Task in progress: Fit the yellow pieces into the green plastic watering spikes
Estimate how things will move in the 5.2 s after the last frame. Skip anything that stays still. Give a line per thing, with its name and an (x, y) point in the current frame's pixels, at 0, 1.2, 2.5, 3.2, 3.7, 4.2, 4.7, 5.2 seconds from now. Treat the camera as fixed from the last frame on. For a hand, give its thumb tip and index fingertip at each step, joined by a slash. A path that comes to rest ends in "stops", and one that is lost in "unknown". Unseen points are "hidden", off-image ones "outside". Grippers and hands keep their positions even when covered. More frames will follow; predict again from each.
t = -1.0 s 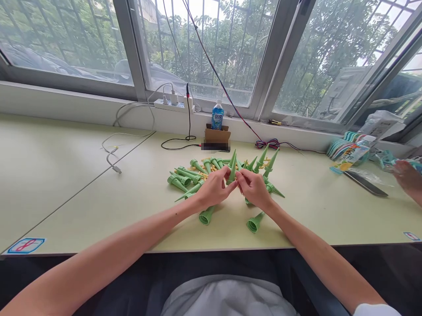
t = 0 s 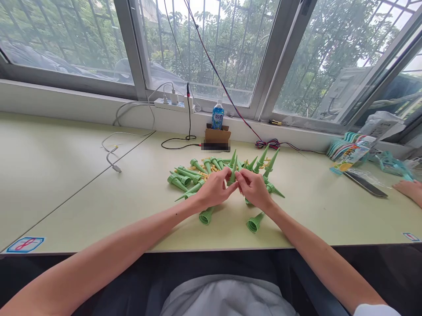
left hand: (240, 183)/(233, 182) (239, 183)/(232, 183) (228, 177)/(237, 169) (228, 177)/(235, 171) (229, 178)/(235, 173) (229, 180)/(236, 175) (229, 181)/(235, 176) (229, 183)/(234, 180)
right hand: (236, 173)/(241, 186) (235, 174)/(238, 185) (233, 176)/(236, 175) (235, 174)/(235, 175) (232, 177)/(234, 177) (232, 179)/(234, 179) (232, 180)/(232, 179) (232, 181)/(233, 182)

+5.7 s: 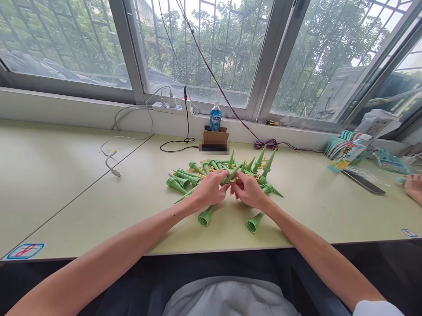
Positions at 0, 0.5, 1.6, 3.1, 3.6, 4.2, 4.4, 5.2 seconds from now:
green plastic watering spike: (229, 177) (229, 178) (228, 179) (229, 176) (229, 173) (230, 173) (229, 171) (230, 168)
left hand: (227, 185)/(231, 184) (226, 186)/(229, 188) (227, 188)/(225, 188) (229, 183)/(230, 186) (232, 178)/(228, 184) (232, 176)/(231, 179) stops
right hand: (231, 184)/(231, 185) (232, 185)/(233, 189) (232, 186)/(232, 191) (232, 182)/(232, 189) (231, 180)/(235, 188) (231, 178)/(231, 184) (231, 179)/(229, 184) (235, 172)/(233, 177)

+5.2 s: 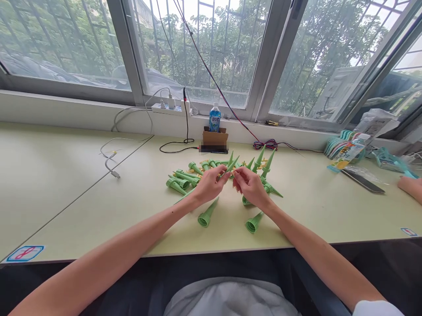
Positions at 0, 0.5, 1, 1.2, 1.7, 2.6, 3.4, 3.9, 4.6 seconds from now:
green plastic watering spike: (229, 169) (229, 174) (229, 177) (230, 178) (232, 181) stops
left hand: (232, 174)/(229, 178) (234, 178)/(231, 184) (235, 181)/(232, 187) (235, 182)/(230, 188) (236, 184)/(230, 191) (237, 187)/(234, 192) (236, 190)/(231, 194) (235, 189)/(231, 195) (235, 187)/(233, 192)
right hand: (234, 173)/(233, 177) (235, 172)/(235, 176) (235, 174)/(237, 176) (236, 172)/(238, 175) (242, 169)/(242, 172) stops

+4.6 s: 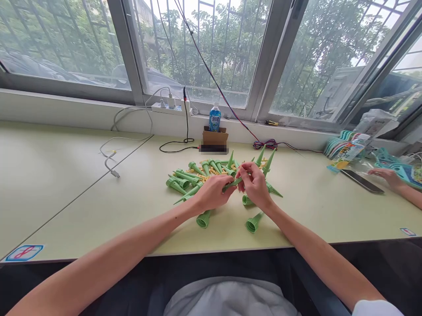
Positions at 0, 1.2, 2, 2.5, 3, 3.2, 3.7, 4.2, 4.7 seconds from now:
green plastic watering spike: (233, 183) (229, 173) (226, 171) (224, 171) (224, 172) (225, 172) (226, 174) (228, 177) (230, 187)
left hand: (235, 187)/(233, 191) (235, 178)/(228, 184) (237, 174)/(227, 179) (238, 175)/(233, 177) (238, 175)/(230, 181) (238, 176)/(231, 181) (238, 180)/(232, 182) (238, 184)/(232, 184) (239, 189)/(239, 190)
right hand: (241, 168)/(241, 171) (251, 162)/(253, 166) (237, 171)/(239, 171) (235, 172)/(236, 172) (233, 174)/(235, 174) (234, 174)/(234, 174) (234, 174)/(234, 176) (233, 175)/(233, 177) (231, 177)/(232, 181)

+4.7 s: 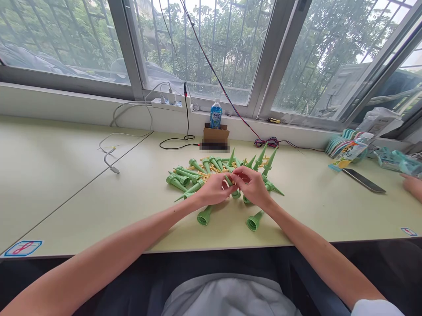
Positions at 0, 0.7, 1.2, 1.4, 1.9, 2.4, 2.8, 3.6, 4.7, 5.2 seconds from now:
green plastic watering spike: (231, 184) (230, 180) (229, 178) (229, 177) (229, 178) (229, 178) (227, 176) stops
left hand: (240, 187)/(240, 188) (239, 177)/(232, 183) (237, 172)/(230, 178) (236, 172)/(230, 178) (236, 173)/(230, 178) (236, 173)/(230, 179) (235, 173)/(228, 178) (234, 174)/(228, 178) (232, 176)/(228, 180) (231, 176)/(228, 181)
right hand: (232, 175)/(233, 178) (234, 172)/(235, 175) (236, 171)/(236, 174) (235, 171)/(235, 174) (235, 173)/(235, 176) (235, 173)/(234, 176) (233, 174)/(235, 174) (235, 171)/(237, 170) (233, 175)/(232, 177) (233, 174)/(234, 183)

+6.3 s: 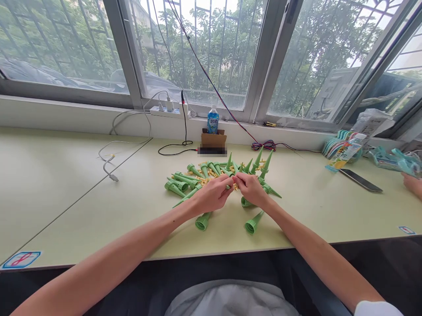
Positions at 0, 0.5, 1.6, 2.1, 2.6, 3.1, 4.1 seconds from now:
green plastic watering spike: (228, 183) (227, 181) (228, 182) (230, 183) (233, 179) (232, 185) (231, 174)
left hand: (231, 188)/(230, 192) (231, 184)/(230, 188) (233, 184)/(232, 188) (232, 186)/(233, 189) (232, 179)/(231, 177) (235, 178)/(229, 174) (229, 167)/(231, 189)
right hand: (234, 177)/(242, 187) (233, 175)/(234, 182) (233, 173)/(239, 184) (233, 174)/(245, 187) (239, 169)/(245, 182) (238, 171)/(241, 184) (239, 171)/(241, 184)

